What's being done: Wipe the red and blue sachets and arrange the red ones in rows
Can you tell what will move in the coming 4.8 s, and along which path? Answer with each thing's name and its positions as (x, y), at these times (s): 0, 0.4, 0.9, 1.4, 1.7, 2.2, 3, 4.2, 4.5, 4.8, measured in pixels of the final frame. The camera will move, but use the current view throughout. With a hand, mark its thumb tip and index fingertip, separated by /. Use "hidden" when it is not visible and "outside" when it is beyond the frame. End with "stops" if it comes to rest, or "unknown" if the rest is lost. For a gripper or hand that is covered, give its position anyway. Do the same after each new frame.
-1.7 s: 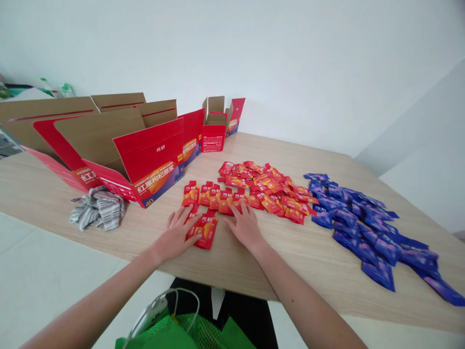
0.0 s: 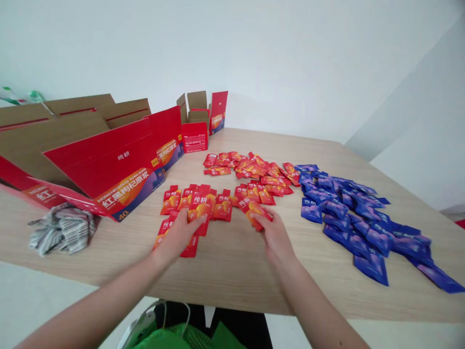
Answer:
red sachet: (201, 214) (204, 236) stops
red sachet: (254, 213) (221, 245) (225, 243) (225, 243) (225, 243) (225, 243) (223, 241) (222, 245) stops
red sachet: hidden (252, 194) (252, 194) (252, 194) (252, 192) (263, 221) (236, 243) stops
red sachet: hidden (264, 197) (264, 197) (264, 197) (263, 195) (275, 221) (251, 243) (253, 249) stops
red sachet: hidden hidden hidden hidden hidden hidden hidden (272, 194) (262, 229) (263, 229)
left hand: (205, 214)/(198, 211) (205, 248)/(202, 232) (192, 250)/(194, 232) (196, 257)/(204, 245) (196, 257)/(205, 248) (198, 256)/(205, 245) (223, 274)/(228, 260) (198, 270)/(206, 262) (230, 236)/(233, 238) (265, 231)/(257, 235)
right hand: (252, 211)/(260, 206) (217, 257)/(232, 235) (237, 234)/(241, 218) (238, 220)/(233, 209) (251, 205)/(251, 193) (265, 240)/(264, 227) (239, 270)/(236, 252) (284, 200)/(272, 194) (280, 238)/(262, 228) (302, 245)/(287, 229)

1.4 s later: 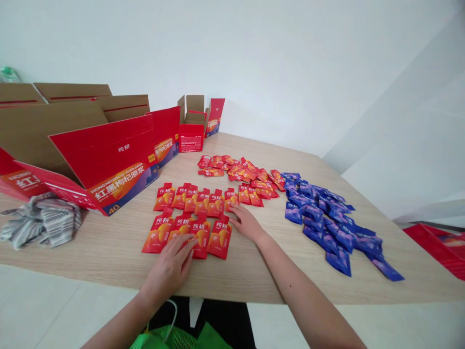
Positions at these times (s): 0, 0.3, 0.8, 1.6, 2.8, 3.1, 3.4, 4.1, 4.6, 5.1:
red sachet: (244, 194) (244, 194) (252, 220) (228, 239) stops
red sachet: (255, 197) (254, 196) (264, 220) (242, 239) (244, 244) stops
red sachet: hidden hidden hidden hidden (261, 196) (253, 226) (255, 226) (245, 207) stops
left hand: (191, 251)/(198, 241) (191, 251)/(199, 243) (192, 251)/(198, 241) (215, 268)/(220, 255) (193, 263)/(201, 256) (226, 229)/(227, 232) (257, 226)/(249, 230) (249, 208)/(244, 204) (242, 211)/(246, 206) (207, 255)/(214, 243)
right hand: (230, 219)/(225, 209) (242, 205)/(242, 195) (253, 238)/(252, 226) (229, 264)/(227, 248) (271, 202)/(261, 196) (269, 232)/(254, 223) (286, 239)/(275, 224) (257, 261)/(248, 252) (255, 262)/(250, 250) (266, 198)/(267, 193)

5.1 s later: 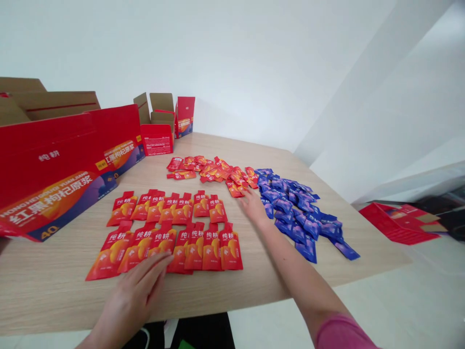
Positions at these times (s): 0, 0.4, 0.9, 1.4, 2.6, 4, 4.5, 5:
red sachet: (235, 189) (236, 201) (250, 234) (232, 206) (233, 210) stops
red sachet: (244, 188) (247, 201) (262, 236) (269, 241) (229, 250) (218, 249) (224, 244) (223, 247)
red sachet: hidden hidden hidden hidden (242, 243) (229, 244) (243, 254) (238, 242)
left hand: (164, 274)/(174, 258) (150, 286)/(161, 273) (151, 287)/(161, 275) (151, 286)/(161, 273) (131, 271)/(137, 252) (176, 284)/(185, 263) (144, 273)/(150, 254) (132, 276)/(140, 259)
right hand: (238, 198)/(239, 193) (237, 212)/(235, 203) (256, 254)/(251, 242) (235, 216)/(232, 212) (238, 251)/(240, 240) (213, 261)/(222, 248) (211, 271)/(215, 251) (218, 264)/(217, 244)

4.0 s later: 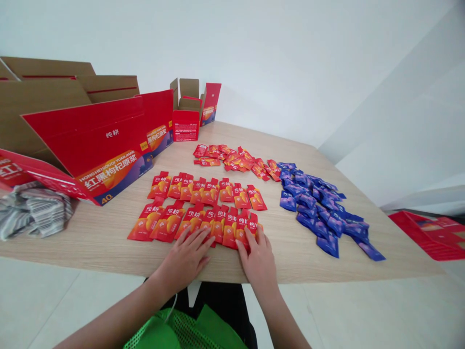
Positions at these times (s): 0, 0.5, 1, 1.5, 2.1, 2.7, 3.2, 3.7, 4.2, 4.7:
red sachet: (252, 228) (266, 237) (262, 226) (265, 236) stops
red sachet: hidden hidden hidden hidden hidden (279, 208) (289, 224) (290, 260) (290, 240) (283, 237)
red sachet: hidden hidden hidden hidden hidden (257, 219) (231, 233) (257, 246) (280, 271) (240, 239)
left hand: (208, 253)/(215, 237) (181, 240)/(185, 226) (174, 241)/(179, 228) (165, 252)/(168, 241) (167, 248)/(172, 238) (255, 232)/(248, 233) (235, 239)/(224, 249) (255, 252)/(260, 252) (281, 278)/(277, 283) (241, 246)/(237, 248)
right hand: (239, 239)/(246, 230) (237, 248)/(240, 232) (244, 242)/(244, 225) (260, 174)/(268, 166) (268, 177)/(268, 177) (282, 212)/(272, 208) (300, 237)/(294, 227) (308, 252)/(295, 256) (298, 253)/(277, 243) (286, 225)/(282, 230)

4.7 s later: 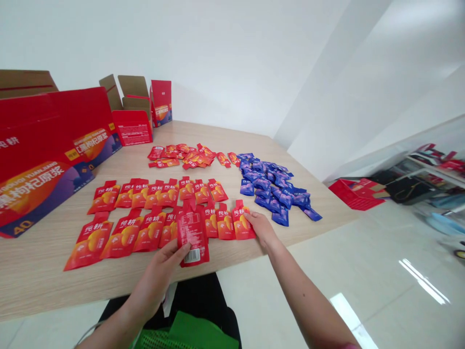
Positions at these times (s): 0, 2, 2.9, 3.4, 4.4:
red sachet: (193, 234) (227, 190) (222, 190) stops
left hand: (192, 240)/(193, 244) (106, 260)/(110, 242) unknown
right hand: (241, 211)/(240, 216) (228, 190)/(229, 190) (210, 172)/(212, 161) (186, 161)/(189, 153) (175, 168)/(173, 173)

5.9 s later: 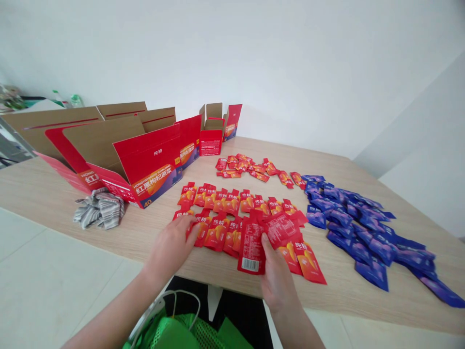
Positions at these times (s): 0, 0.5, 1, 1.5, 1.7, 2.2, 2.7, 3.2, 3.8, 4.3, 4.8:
red sachet: (252, 247) (211, 241) (201, 220) (202, 230) (199, 228) stops
red sachet: (283, 229) (259, 232) (247, 233) (247, 226) (233, 226) (212, 227) (220, 231) stops
red sachet: hidden hidden hidden hidden hidden hidden (226, 174) (226, 174) (224, 173) (224, 167) (252, 200)
left hand: (200, 227)/(199, 227) (207, 247)/(199, 259) (203, 226)/(202, 228) (193, 232)/(195, 220) (188, 236)/(192, 226) (212, 228)/(212, 243) (192, 231)/(199, 224) (169, 238)/(176, 230) (158, 238)/(163, 233) (158, 238)/(167, 235) (161, 236)/(169, 233)
right hand: (261, 231)/(257, 226) (249, 233)/(244, 234) (239, 238)/(242, 235) (238, 240)/(249, 216) (230, 236)/(235, 212) (212, 243)/(226, 218) (223, 229)/(232, 215) (235, 217)/(240, 211) (228, 176)/(228, 171) (230, 167)/(231, 169) (255, 216)/(249, 203)

